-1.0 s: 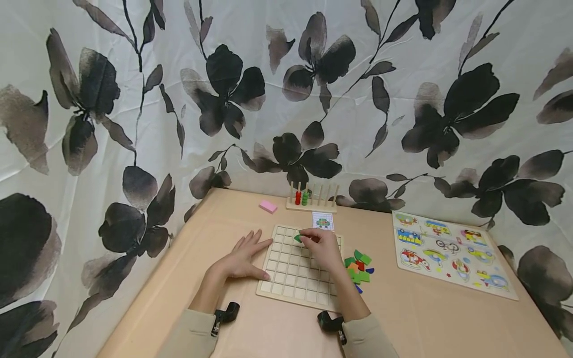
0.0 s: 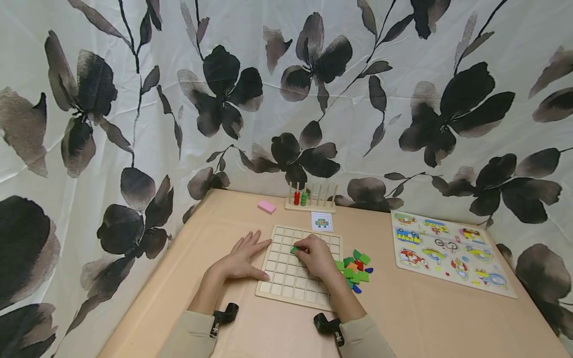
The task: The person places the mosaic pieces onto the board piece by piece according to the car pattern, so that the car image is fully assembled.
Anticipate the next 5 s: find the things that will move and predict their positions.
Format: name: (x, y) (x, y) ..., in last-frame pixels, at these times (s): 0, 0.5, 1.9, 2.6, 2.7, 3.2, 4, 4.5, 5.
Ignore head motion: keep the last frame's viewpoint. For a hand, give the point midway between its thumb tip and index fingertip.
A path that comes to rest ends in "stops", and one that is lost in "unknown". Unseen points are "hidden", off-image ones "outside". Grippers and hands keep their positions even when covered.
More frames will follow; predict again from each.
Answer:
light green square tile: (339, 266) hidden (339, 264) (336, 250) (333, 246) (321, 239) (310, 245) (308, 250) (305, 251)
right hand: (292, 250) (308, 238) (336, 267) (333, 250) (331, 245) (320, 240) (305, 248) stops

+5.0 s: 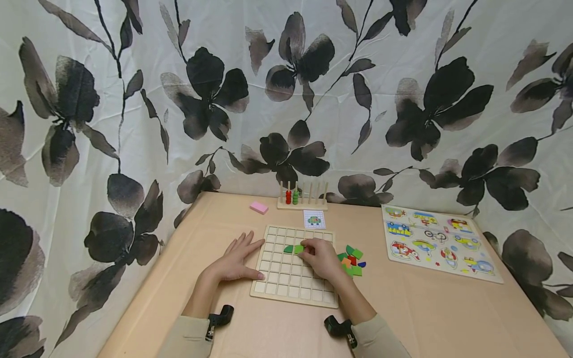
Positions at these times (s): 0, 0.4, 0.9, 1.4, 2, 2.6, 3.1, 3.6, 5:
dark green quarter-circle tile: (349, 250) (349, 250) (349, 250) (349, 250) (350, 249) (350, 249) (349, 249) (352, 245) (315, 237)
right hand: (297, 251) (297, 251) (304, 243) (302, 251) (339, 238) (347, 249) (347, 250) (350, 246) (313, 239)

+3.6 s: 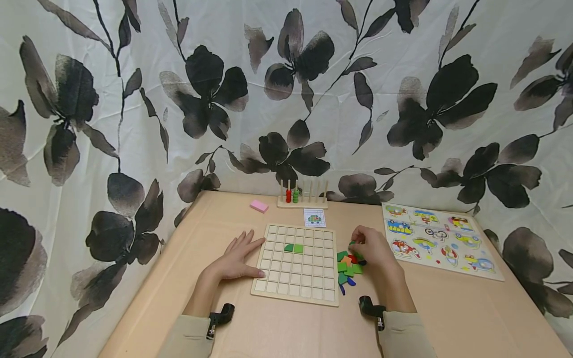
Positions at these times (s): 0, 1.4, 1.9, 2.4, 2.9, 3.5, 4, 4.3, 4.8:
dark green quarter-circle tile: (352, 244) (315, 236) (306, 249) stops
right hand: (350, 244) (313, 237) (306, 248) (305, 250) (306, 250) (306, 251) (317, 236) (329, 234) (337, 250)

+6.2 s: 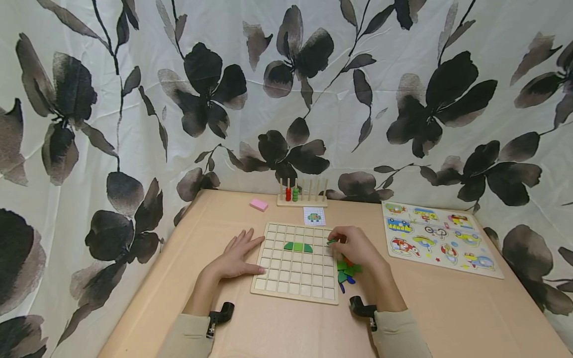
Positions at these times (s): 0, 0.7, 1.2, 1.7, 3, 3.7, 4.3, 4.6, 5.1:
dark green quarter-circle tile: (330, 242) (315, 243) (291, 245) (280, 243) (276, 255) stops
right hand: (328, 245) (310, 242) (289, 248) (278, 245) (274, 254) (305, 236) (317, 242) (325, 250) (337, 254)

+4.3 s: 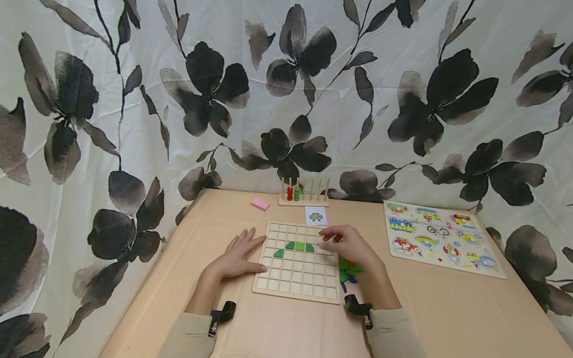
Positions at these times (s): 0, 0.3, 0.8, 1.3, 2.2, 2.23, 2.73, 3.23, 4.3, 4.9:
light green square tile: (343, 265) (343, 265) (343, 265) (342, 265) (338, 245) (337, 245) (327, 236) (316, 240) (296, 244) (291, 246)
right hand: (319, 241) (327, 249) (338, 253) (340, 266) (334, 245) (334, 244) (324, 238) (313, 242) (293, 247) (287, 249)

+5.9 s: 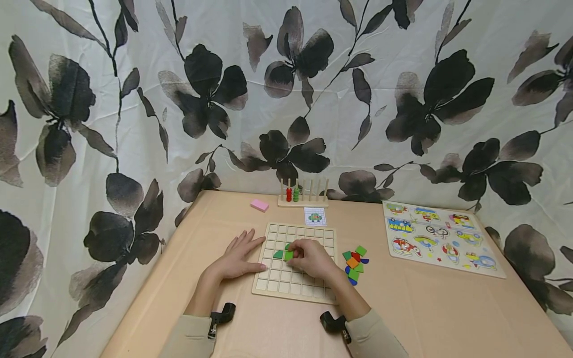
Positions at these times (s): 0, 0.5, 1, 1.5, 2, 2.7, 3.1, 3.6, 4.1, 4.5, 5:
right hand: (285, 260) (285, 259) (285, 259) (285, 260) (285, 259) (285, 257) (305, 244) (344, 256) (349, 265) stops

